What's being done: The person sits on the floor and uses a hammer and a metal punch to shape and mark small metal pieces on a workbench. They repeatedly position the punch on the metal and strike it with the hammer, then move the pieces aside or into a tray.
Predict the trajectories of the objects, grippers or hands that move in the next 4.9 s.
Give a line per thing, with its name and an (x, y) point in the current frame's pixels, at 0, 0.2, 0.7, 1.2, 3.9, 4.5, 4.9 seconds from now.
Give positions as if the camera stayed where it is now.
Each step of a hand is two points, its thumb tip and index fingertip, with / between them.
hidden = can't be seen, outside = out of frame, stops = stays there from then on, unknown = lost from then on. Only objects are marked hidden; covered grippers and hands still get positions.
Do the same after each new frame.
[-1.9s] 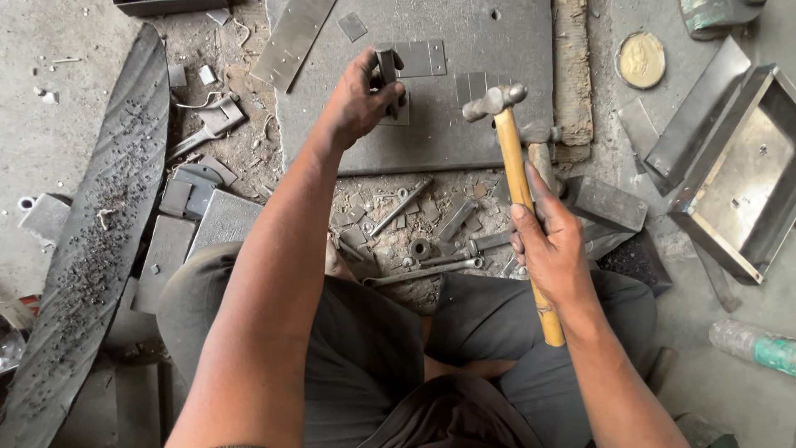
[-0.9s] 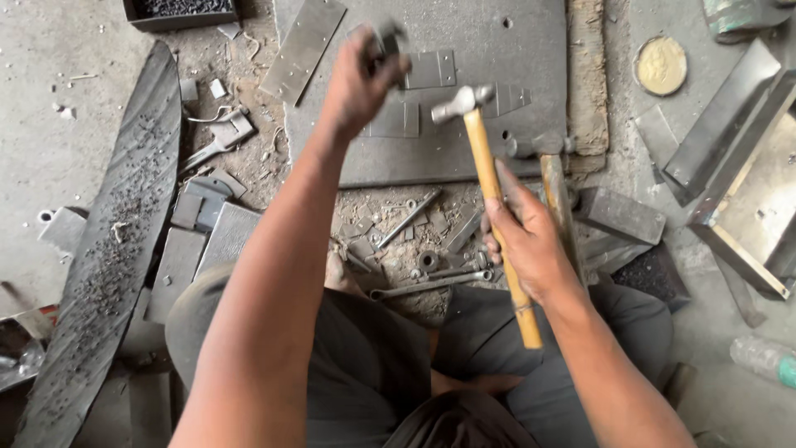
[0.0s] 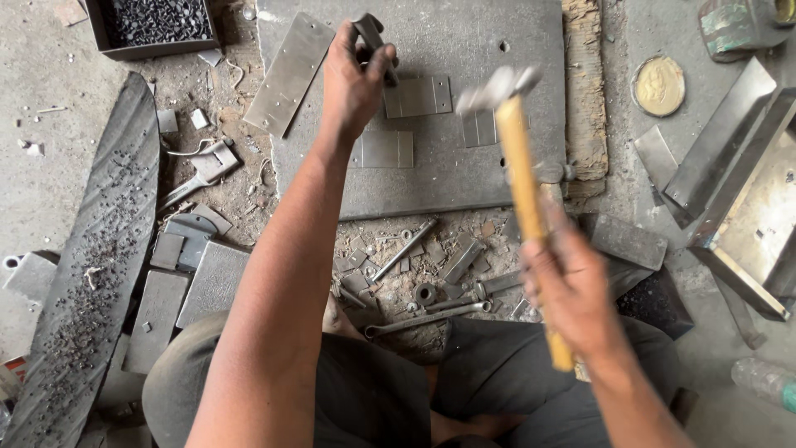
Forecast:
ball-peen hammer with yellow wooden handle: (527, 205) (650, 96) (520, 185) (561, 190) hidden hidden hidden
steel chisel punch: (376, 45) (400, 50) (390, 58) (389, 62) (417, 272) stops
left hand: (391, 47)/(375, 26) (413, 67)/(402, 38) (402, 55)/(393, 31) (401, 60)/(392, 43) outside outside outside
right hand: (529, 245)/(542, 192) (596, 179)/(650, 117) (514, 222)/(530, 171) (554, 232)/(577, 173) unknown

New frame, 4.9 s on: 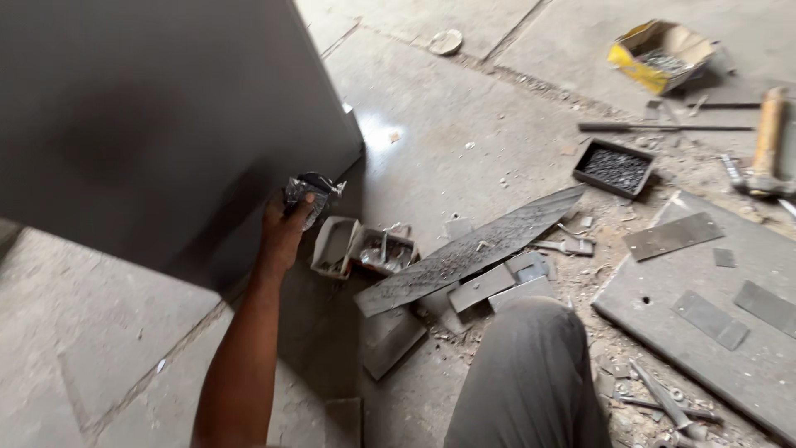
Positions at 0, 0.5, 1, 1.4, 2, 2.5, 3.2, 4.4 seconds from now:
dark blue metal lock: (312, 197) (656, 311) (764, 435) outside outside outside outside (765, 423)
keys tied with white string: hidden hidden hidden hidden (793, 419) (794, 416) outside outside
left hand: (314, 195)/(311, 193) (668, 310)/(649, 301) (701, 382)/(653, 359) outside outside outside outside outside/(795, 442)

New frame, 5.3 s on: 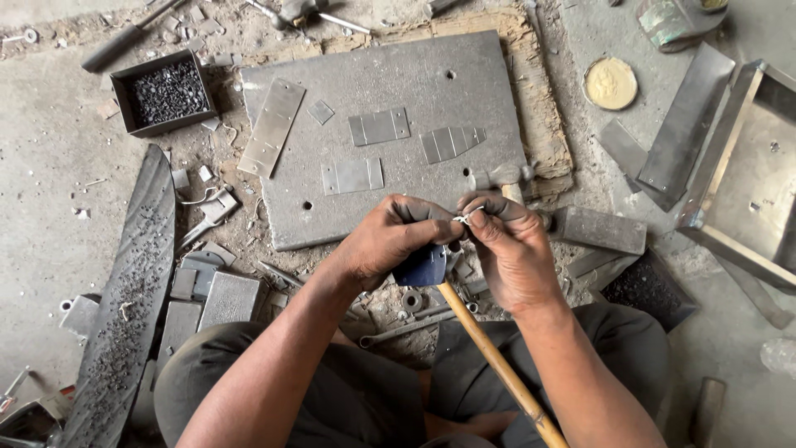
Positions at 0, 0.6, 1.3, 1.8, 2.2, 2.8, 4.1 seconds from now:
dark blue metal lock: (420, 264) (430, 274) (426, 261) (370, 205) (355, 175) stops
keys tied with white string: (465, 219) (480, 219) (451, 213) (438, 204) (472, 214) (413, 176) (442, 207)
left hand: (450, 231)/(457, 236) (466, 241)/(460, 253) (455, 219)/(461, 224) (366, 163)/(368, 168) (352, 164)/(334, 146) (407, 167)/(415, 171) (445, 217)/(442, 222)
right hand: (477, 219)/(475, 214) (513, 181)/(505, 182) (476, 204)/(447, 194) (448, 208)/(443, 218) (482, 184)/(472, 195) (434, 218)/(431, 229) (453, 214)/(451, 205)

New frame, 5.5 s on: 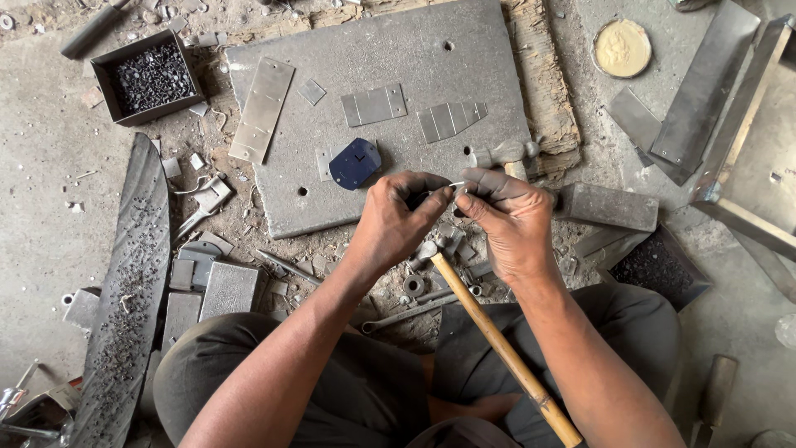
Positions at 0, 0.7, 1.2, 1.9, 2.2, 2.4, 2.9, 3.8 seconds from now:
keys tied with white string: (454, 187) (460, 191) (460, 191) (457, 217) (455, 220) (465, 198) (467, 190) (468, 202)
left hand: (447, 194)/(445, 189) (450, 202)/(452, 190) (450, 200)/(453, 186) (454, 202)/(460, 230) (457, 201)/(444, 224) (457, 189)/(444, 208) (461, 200)/(453, 191) (461, 208)/(470, 187)
right hand: (463, 201)/(470, 176) (465, 202)/(472, 182) (467, 203)/(473, 186) (458, 225)/(455, 211) (463, 229)/(465, 216) (476, 206)/(480, 198) (482, 196)/(485, 198) (477, 205)/(472, 203)

